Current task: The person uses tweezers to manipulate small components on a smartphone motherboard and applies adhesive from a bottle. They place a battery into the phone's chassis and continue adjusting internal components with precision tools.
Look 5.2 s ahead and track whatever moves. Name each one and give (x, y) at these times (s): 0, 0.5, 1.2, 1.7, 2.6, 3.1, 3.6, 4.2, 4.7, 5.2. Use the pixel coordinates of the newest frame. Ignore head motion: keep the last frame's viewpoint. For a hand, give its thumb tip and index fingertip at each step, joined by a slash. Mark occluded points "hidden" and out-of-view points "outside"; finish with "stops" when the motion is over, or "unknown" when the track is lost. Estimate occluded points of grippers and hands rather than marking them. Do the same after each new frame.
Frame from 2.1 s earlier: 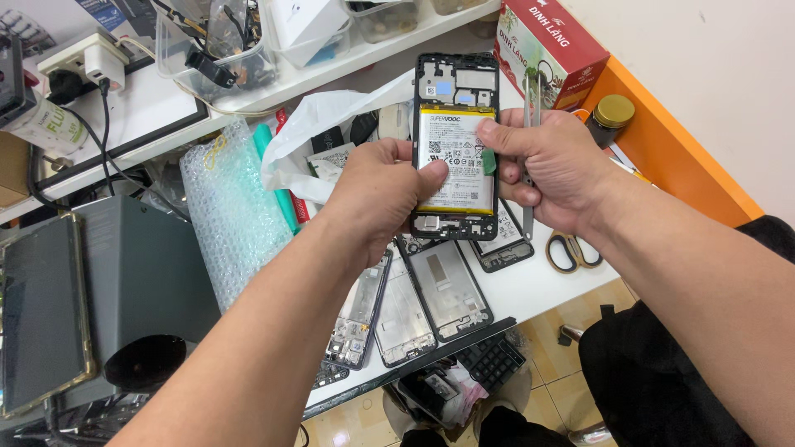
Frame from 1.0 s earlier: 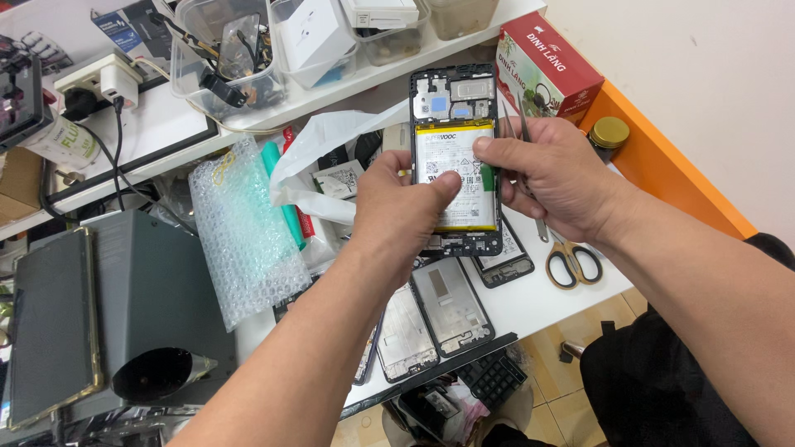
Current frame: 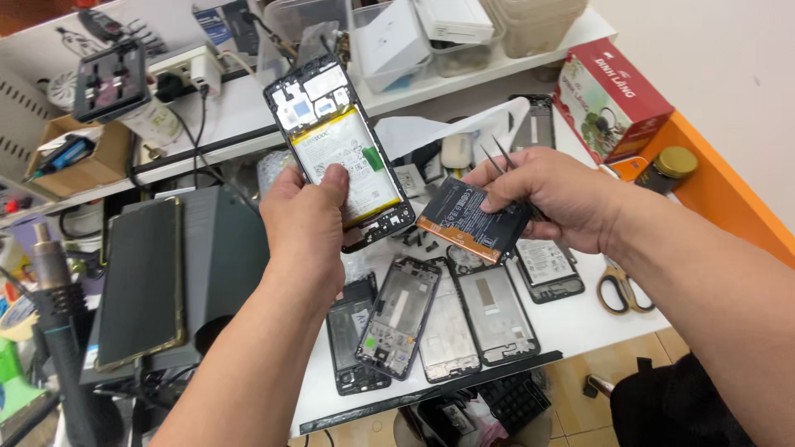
black smartphone chassis: (339, 154) (334, 180) (246, 388) outside outside outside outside outside outside outside
white battery with yellow edges: (347, 168) (317, 201) outside outside outside outside outside outside stops
black battery with orange strip: (475, 220) (444, 142) (420, 218) hidden hidden hidden hidden hidden hidden hidden
metal tweezers: (503, 168) (493, 136) (328, 350) outside outside (12, 368) outside outside outside outside
left hand: (340, 166)/(339, 163) (329, 188)/(329, 178) (281, 394)/(305, 337) outside outside outside outside outside outside outside
right hand: (493, 201)/(478, 188) (465, 144)/(459, 137) (305, 355)/(328, 347) outside outside (5, 361)/(23, 361) outside/(10, 384) outside outside outside

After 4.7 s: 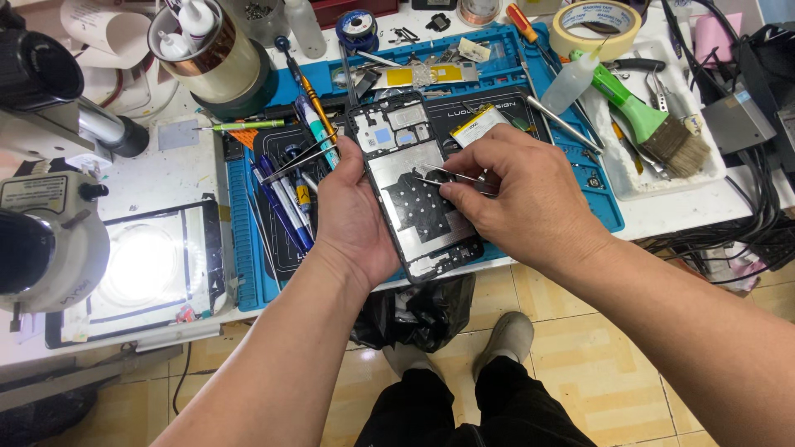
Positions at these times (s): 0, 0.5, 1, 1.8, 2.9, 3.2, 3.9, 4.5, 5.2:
black smartphone chassis: (416, 189) (419, 191) (411, 193) (411, 210) (440, 203) stops
metal tweezers: (460, 181) (462, 183) (522, 166) (566, 126) stops
long metal scraper tool: (481, 157) (481, 157) (481, 157) (476, 162) (507, 137) (509, 136) (496, 126) (508, 137) (517, 138)
left hand: (341, 131)/(427, 132) (344, 131)/(425, 131) (336, 140)/(429, 141) (410, 196)/(406, 192) (438, 219)/(387, 193) (441, 224)/(392, 195) stops
right hand: (447, 190)/(452, 170) (449, 189)/(456, 185) (473, 172)/(475, 165) (474, 160)/(483, 154) (464, 176)/(472, 166) (455, 180)/(467, 169) (454, 187)/(463, 178) (453, 193)/(463, 188) (455, 187)/(466, 180)

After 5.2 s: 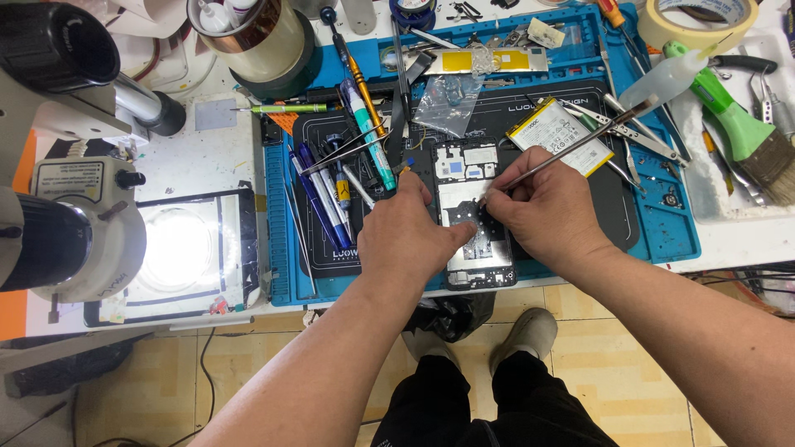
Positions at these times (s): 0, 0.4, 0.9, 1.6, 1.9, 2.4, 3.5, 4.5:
long metal scraper tool: (566, 150) (563, 154) (562, 156) (568, 163) (552, 171) (564, 158) (554, 158) (560, 131)
left hand: (472, 235)/(422, 204) (472, 238)/(422, 204) (470, 240)/(421, 207) (472, 238)/(423, 207) (472, 238)/(421, 206) (472, 240)/(422, 209) (473, 242)/(421, 210) (467, 232)/(451, 226)
right hand: (488, 197)/(502, 190) (486, 200)/(500, 196) (484, 205)/(496, 203) (484, 199)/(497, 196) (477, 212)/(488, 208) (484, 195)/(498, 191) (481, 199)/(495, 195) (524, 199)/(513, 210)

